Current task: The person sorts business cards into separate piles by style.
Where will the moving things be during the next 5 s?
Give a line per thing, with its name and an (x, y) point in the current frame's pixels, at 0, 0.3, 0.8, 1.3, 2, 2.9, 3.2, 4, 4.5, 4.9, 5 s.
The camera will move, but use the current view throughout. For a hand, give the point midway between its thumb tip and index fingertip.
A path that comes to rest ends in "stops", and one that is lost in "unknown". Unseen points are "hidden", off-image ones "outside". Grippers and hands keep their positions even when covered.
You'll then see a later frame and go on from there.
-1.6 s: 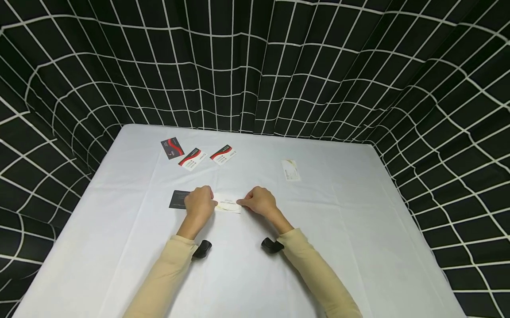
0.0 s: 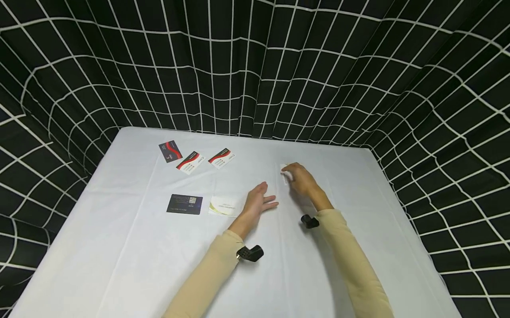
white and gold business card: (286, 175) (287, 173) (288, 173) (289, 181) (288, 187) (240, 196) (229, 201) stops
left hand: (270, 185) (285, 182) (289, 180) (289, 182) (288, 188) (237, 191) (225, 195) stops
right hand: (292, 176) (292, 172) (293, 172) (291, 172) (299, 178) (257, 193) (246, 199) (244, 202) stops

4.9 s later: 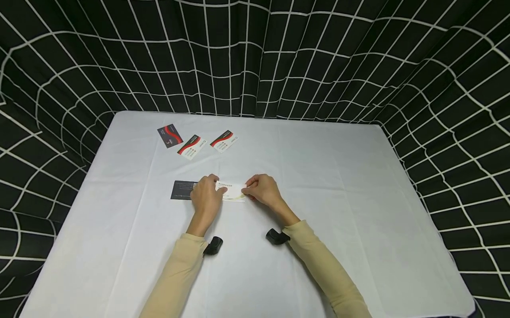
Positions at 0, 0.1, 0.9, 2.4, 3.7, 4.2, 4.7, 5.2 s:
white business card with red wave: (224, 140) (224, 140) (224, 140) (227, 140) (241, 152) (253, 166) (265, 189) (267, 193)
left hand: (227, 184) (227, 184) (228, 186) (227, 144) (236, 149) (248, 160) (259, 182) (261, 187)
right hand: (250, 190) (250, 189) (249, 190) (234, 143) (256, 151) (268, 162) (279, 182) (282, 189)

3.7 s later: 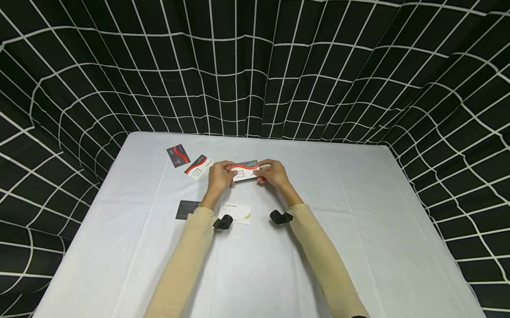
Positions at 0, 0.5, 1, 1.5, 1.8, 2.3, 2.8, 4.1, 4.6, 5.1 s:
white business card with red wave: (245, 170) (257, 185) (268, 208) (271, 213) stops
left hand: (240, 167) (252, 178) (263, 200) (265, 206) (265, 207) (265, 208) (266, 204) (200, 170) stops
right hand: (260, 169) (272, 180) (283, 201) (286, 208) (285, 208) (285, 208) (283, 207) (208, 164) (205, 166) (212, 162)

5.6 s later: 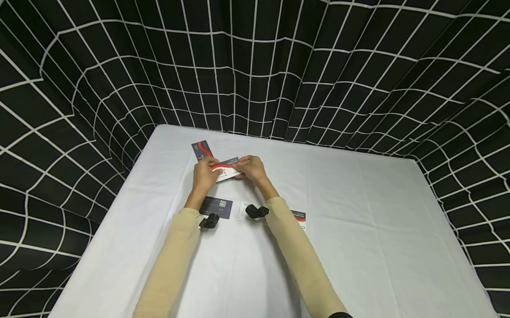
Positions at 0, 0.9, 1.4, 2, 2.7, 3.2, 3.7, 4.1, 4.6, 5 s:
white business card with red wave: (226, 169) (265, 195) (286, 211) (294, 218) stops
left hand: (225, 166) (261, 186) (280, 201) (289, 209) (289, 210) (289, 209) (265, 188) (223, 166) (202, 149) (207, 144)
right hand: (240, 164) (280, 195) (301, 212) (311, 220) (311, 220) (311, 219) (292, 206) (253, 189) (222, 165) (212, 158)

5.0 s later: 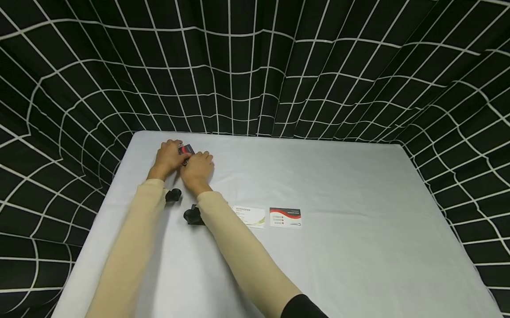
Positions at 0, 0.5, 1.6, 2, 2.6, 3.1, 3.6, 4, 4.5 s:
dark gray business card with red wave: (186, 153) (185, 153) (204, 166) (232, 180) (274, 205) (287, 214) stops
left hand: (190, 148) (191, 153) (199, 163) (226, 179) (267, 206) (278, 216) (278, 214) stops
right hand: (197, 162) (200, 160) (218, 164) (247, 175) (290, 202) (304, 215) (304, 218) stops

